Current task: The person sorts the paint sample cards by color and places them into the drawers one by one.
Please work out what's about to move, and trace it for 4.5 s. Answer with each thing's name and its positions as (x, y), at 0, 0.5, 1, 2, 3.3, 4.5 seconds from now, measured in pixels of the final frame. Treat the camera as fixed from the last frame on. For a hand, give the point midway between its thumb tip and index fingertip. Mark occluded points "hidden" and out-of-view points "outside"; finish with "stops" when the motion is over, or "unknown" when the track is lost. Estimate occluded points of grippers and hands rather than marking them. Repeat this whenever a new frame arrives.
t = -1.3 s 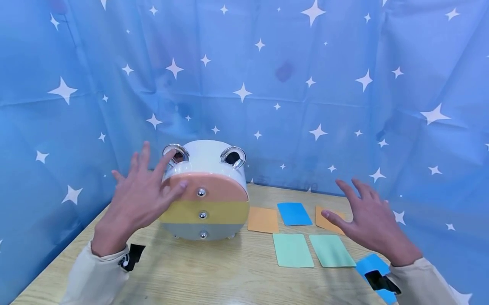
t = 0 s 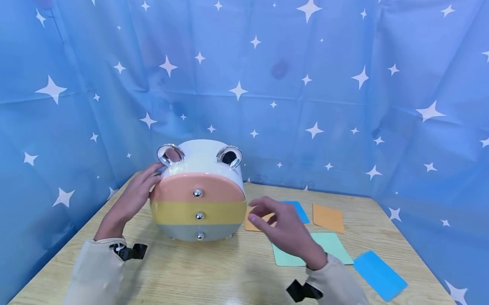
pink drawer: (199, 188) (199, 188) (197, 186) (192, 224) stops
orange paint sample card: (258, 219) (258, 219) (258, 219) (258, 219) (258, 219) (265, 207)
right hand: (254, 212) (207, 209) (195, 192) (186, 235) (257, 220) (268, 214)

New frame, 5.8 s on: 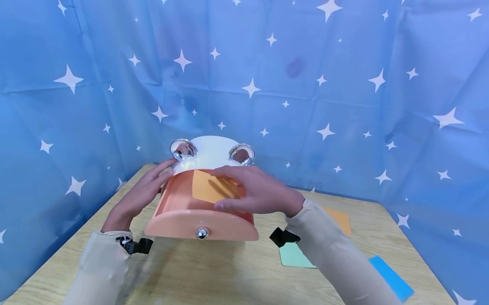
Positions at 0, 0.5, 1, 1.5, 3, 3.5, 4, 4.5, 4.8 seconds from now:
orange paint sample card: (215, 188) (190, 200) stops
orange paint sample card: (338, 221) (338, 221) (338, 221) (338, 221) (333, 217) (337, 220) (326, 212) (302, 193) (287, 189)
right hand: (218, 192) (221, 188) (285, 175) (324, 199) (334, 218) (339, 219) (328, 210) (307, 192) (288, 189)

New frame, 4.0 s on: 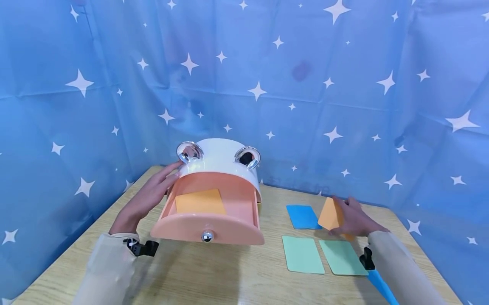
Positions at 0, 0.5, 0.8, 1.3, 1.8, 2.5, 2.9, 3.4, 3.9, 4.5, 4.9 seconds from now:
pink drawer: (209, 224) (209, 224) (209, 224) (209, 224) (209, 224) (209, 224) (209, 224) (207, 212) (212, 190) (216, 185) (216, 185)
orange paint sample card: (334, 217) (309, 197) (294, 193) (245, 205) (224, 195) (215, 200) (215, 200) (215, 200) hidden hidden hidden
right hand: (336, 215) (313, 195) (294, 192) (248, 211) (228, 201) (236, 206) (212, 240) (208, 228) (213, 204) (215, 198) (215, 208)

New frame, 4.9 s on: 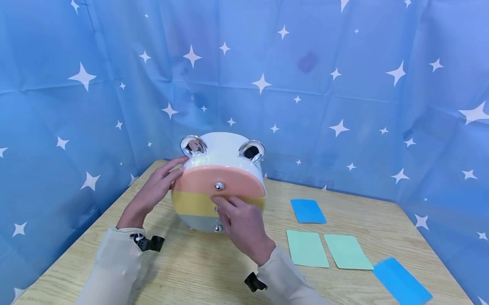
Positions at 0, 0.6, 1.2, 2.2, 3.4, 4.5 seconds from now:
yellow drawer: (213, 205) (219, 208) (216, 225) (214, 237) stops
green paint sample card: (308, 249) (308, 249) (308, 249) (308, 249) (300, 245) (293, 211)
right hand: (219, 204) (222, 211) (219, 236) unknown

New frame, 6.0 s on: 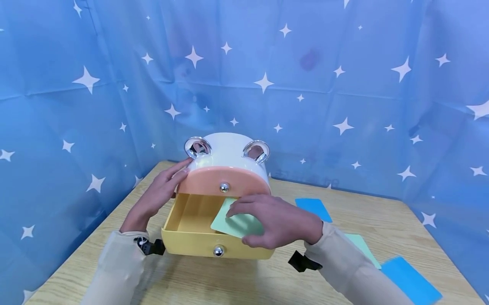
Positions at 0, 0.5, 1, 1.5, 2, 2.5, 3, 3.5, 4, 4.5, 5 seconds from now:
green paint sample card: (362, 249) (362, 249) (362, 249) (362, 249) (354, 249) (355, 250) (348, 232) (339, 221) (325, 217) (309, 220) (299, 222)
right hand: (242, 230) (245, 225) (292, 215) (341, 238) (357, 255) (353, 253) (343, 237) (334, 225) (322, 222) (310, 225) (302, 227)

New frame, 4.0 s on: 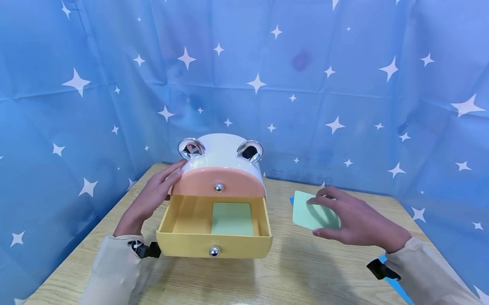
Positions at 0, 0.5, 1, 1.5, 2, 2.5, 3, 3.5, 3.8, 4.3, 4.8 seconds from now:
yellow drawer: (215, 238) (215, 238) (215, 238) (215, 238) (215, 238) (215, 238) (215, 238) (215, 238) (215, 238) (215, 237) (217, 225)
green paint sample card: (316, 212) (301, 215) (292, 218) (276, 220) (243, 220) (239, 218) stops
right hand: (316, 219) (304, 222) (296, 224) (280, 226) (248, 228) (244, 225) (241, 228) (222, 260) (210, 279) (220, 254) (223, 237)

